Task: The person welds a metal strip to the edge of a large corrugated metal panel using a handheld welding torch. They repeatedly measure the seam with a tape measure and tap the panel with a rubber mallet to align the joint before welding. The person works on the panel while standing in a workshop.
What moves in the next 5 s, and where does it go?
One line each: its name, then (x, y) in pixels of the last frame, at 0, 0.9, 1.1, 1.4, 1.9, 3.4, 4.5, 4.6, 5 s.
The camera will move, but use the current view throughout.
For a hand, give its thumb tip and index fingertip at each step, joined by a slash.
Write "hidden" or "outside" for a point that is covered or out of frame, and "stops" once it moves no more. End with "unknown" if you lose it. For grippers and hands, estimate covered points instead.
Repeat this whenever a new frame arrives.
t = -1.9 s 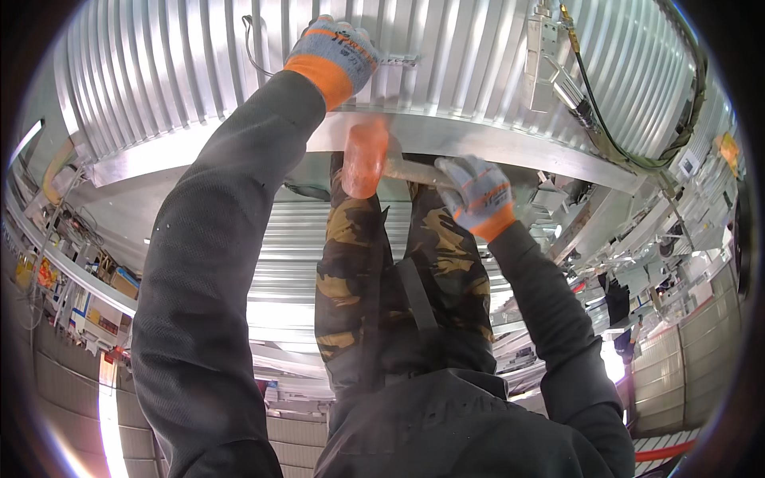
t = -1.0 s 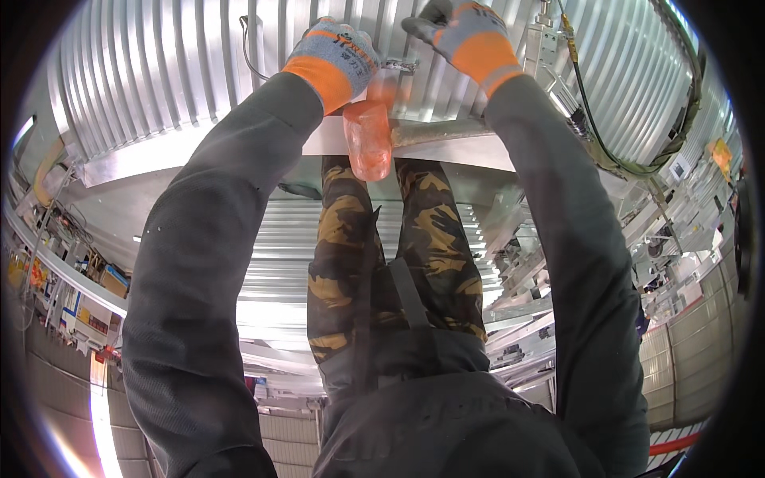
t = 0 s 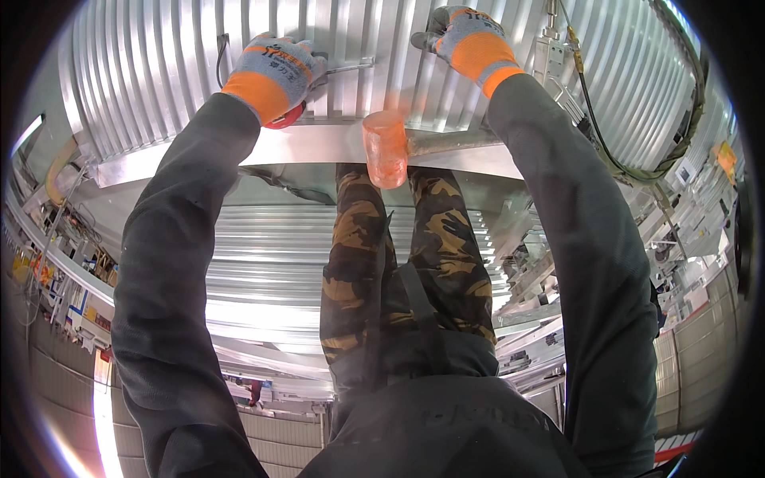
red tape measure: (285, 115) (260, 111) (261, 110) (272, 109) (273, 109) (221, 135) stops
left hand: (299, 80)/(302, 70) (271, 72)/(270, 76) (277, 75)/(275, 74) (268, 79)/(282, 65) (276, 74)/(285, 61) (228, 100)/(227, 93) (216, 99)/(219, 90) stops
right hand: (417, 40)/(444, 31) (422, 40)/(451, 38) (423, 43)/(451, 40) (423, 40)/(454, 35) (424, 42)/(453, 36) (426, 90)/(345, 52) (411, 57)/(340, 49) (411, 58)/(340, 49) (433, 88)/(345, 49)

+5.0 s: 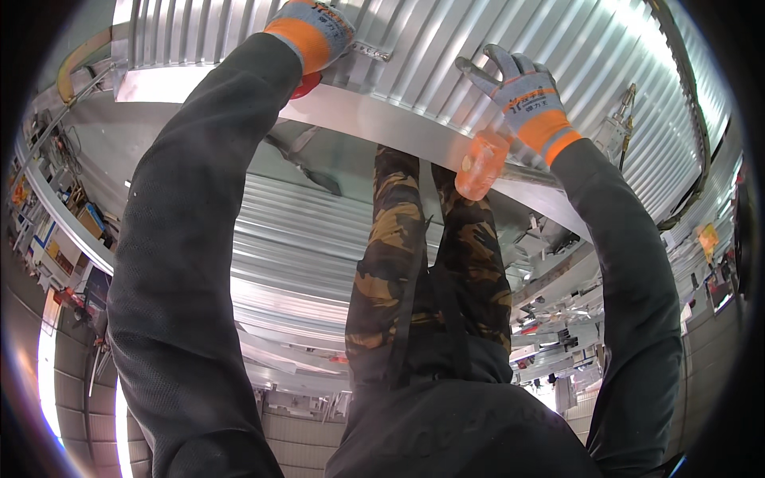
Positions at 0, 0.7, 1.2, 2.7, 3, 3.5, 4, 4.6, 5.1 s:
orange rubber mallet: (485, 166) (485, 166) (464, 162) (301, 122) (295, 121) (298, 121) stops
red tape measure: (305, 84) (357, 198) (459, 216) (364, 113) (358, 112) (362, 112) (368, 114) stops
silver handheld welding torch: (610, 139) (610, 139) (589, 143) (590, 163) (588, 163) (592, 167) (593, 166) (570, 143) (545, 117)
left hand: (309, 49)/(315, 41) (361, 153)/(366, 129) (470, 188)/(432, 172) (323, 103)/(313, 136) (319, 105)/(310, 131) (318, 104)/(310, 131) (327, 104)/(324, 129) (325, 103)/(321, 130) (328, 105)/(317, 133)
right hand: (516, 123)/(461, 58) (611, 170)/(638, 152) (579, 178)/(591, 142) (611, 181)/(588, 152) (604, 185)/(586, 157) (600, 187)/(589, 173) (604, 189)/(591, 165) (585, 175)/(568, 139) (563, 149)/(549, 127)

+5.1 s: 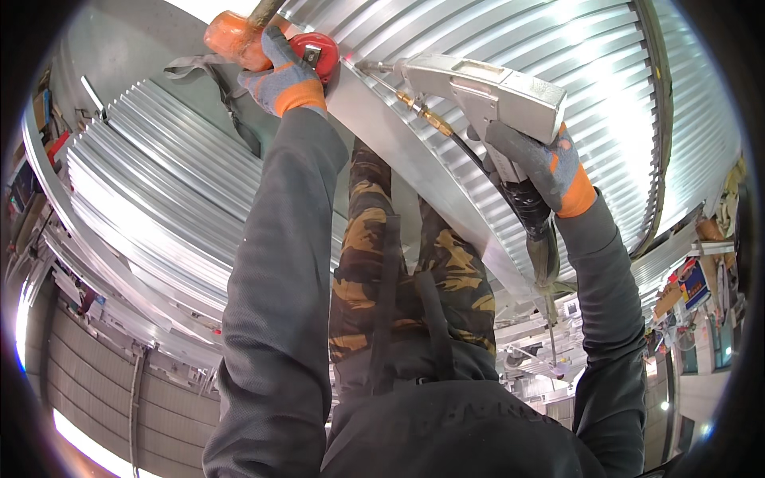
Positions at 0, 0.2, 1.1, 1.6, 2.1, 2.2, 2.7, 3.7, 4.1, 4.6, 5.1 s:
orange rubber mallet: (241, 37) (243, 38) (184, 42) outside outside (164, 2) (166, 5) (168, 4) outside outside outside
red tape measure: (313, 57) (316, 57) (248, 53) outside outside outside outside outside outside outside outside
silver handheld welding torch: (488, 98) (490, 99) (488, 105) (491, 78) (452, 17) (446, 17) (440, 26) (437, 27) (440, 31) (449, 8) outside
left hand: (271, 31)/(252, 63) (272, 28)/(255, 63) (202, 35)/(225, 34) outside outside outside outside outside outside outside outside
right hand: (498, 145)/(490, 121) (508, 136)/(488, 115) (499, 149)/(496, 122) (558, 117)/(502, 96) (461, 57)/(454, 45) (462, 56)/(452, 46) (491, 46)/(460, 53) (455, 74)/(443, 51) (471, 58)/(450, 56) (514, 24)/(461, 42) (428, 13)/(410, 12)

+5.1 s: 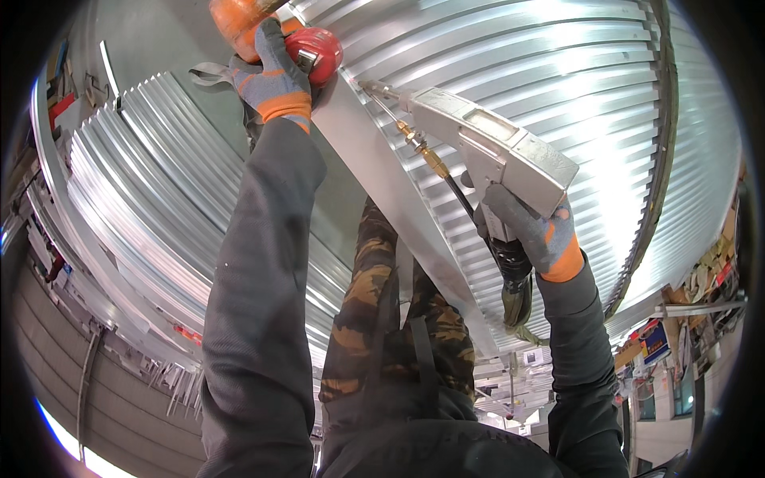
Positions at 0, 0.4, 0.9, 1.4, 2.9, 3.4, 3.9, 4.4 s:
orange rubber mallet: (244, 20) (239, 23) (224, 30) (224, 28) outside outside outside outside
red tape measure: (313, 55) (311, 56) (293, 58) (291, 57) (205, 8) outside outside outside
silver handheld welding torch: (493, 145) (489, 134) (471, 115) (467, 112) (464, 67) (444, 38) (428, 32) (420, 31)
left hand: (264, 24)/(262, 32) (254, 29)/(252, 34) (235, 41)/(245, 45) (237, 41)/(248, 46) outside outside outside outside
right hand: (511, 200)/(489, 168) (516, 188)/(487, 154) (526, 176)/(473, 133) (502, 171)/(467, 129) (458, 131)/(461, 89) (445, 88)/(445, 60) (427, 81)/(430, 51) (420, 73)/(420, 47)

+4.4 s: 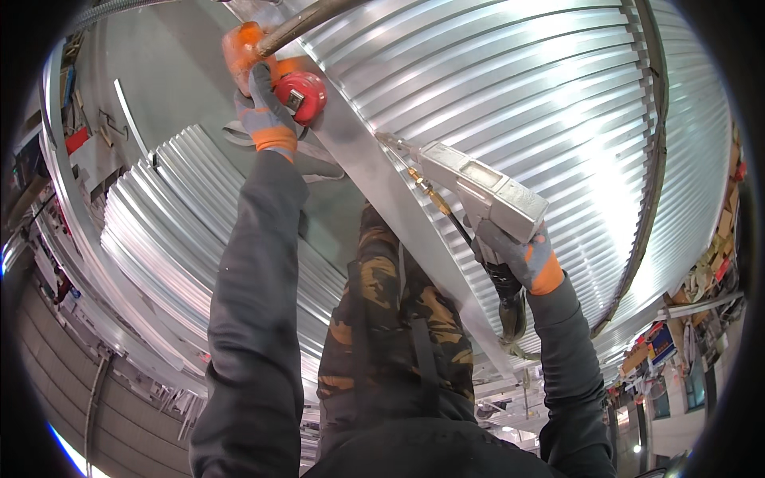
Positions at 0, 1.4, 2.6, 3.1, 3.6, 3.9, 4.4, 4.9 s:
orange rubber mallet: (251, 50) (249, 52) (367, 166) (486, 224) (494, 226) stops
red tape measure: (300, 97) (301, 97) (370, 226) (412, 237) (449, 247) stops
silver handheld welding torch: (483, 191) (523, 195) (618, 218) (597, 222) (566, 230) (534, 234) (541, 174) (530, 156)
left hand: (256, 66)/(257, 70) (256, 67)/(258, 71) (365, 191)/(347, 169) (468, 249)/(457, 206) (377, 30)/outside (396, 18)/outside (400, 18)/outside (390, 23)/outside
right hand: (484, 231)/(481, 201) (520, 245)/(510, 212) (616, 258)/(613, 231) (596, 278)/(594, 241) (561, 287)/(569, 254) (526, 286)/(530, 266) (565, 194)/(538, 181) (556, 163)/(540, 154)

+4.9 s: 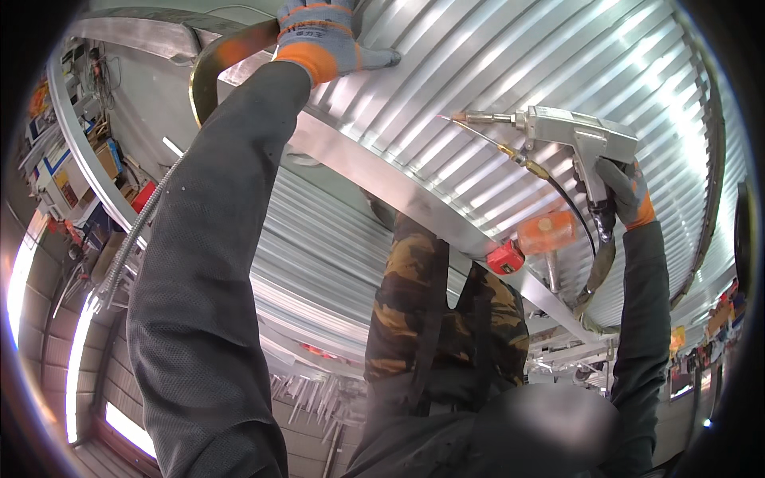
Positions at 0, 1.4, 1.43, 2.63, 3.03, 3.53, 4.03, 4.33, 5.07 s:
orange rubber mallet: (547, 234) (545, 235) (545, 236) (511, 223) (511, 223) hidden hidden hidden hidden
silver handheld welding torch: (581, 139) (572, 126) (572, 126) (610, 194) (557, 230) (483, 188) (478, 183) (479, 188) (485, 195)
left hand: (383, 57)/outside (406, 31)/outside (405, 30)/outside (412, 33)/outside (407, 34)/outside (410, 30)/outside (406, 27)/outside unknown
right hand: (601, 163)/(586, 148) (536, 255)/(555, 243) (534, 256)/(552, 244) (592, 263)/(601, 236) (555, 301)/(558, 233) (548, 251)/(502, 189) (540, 230)/(491, 186) (547, 219)/(496, 193) (505, 250)/(492, 213)

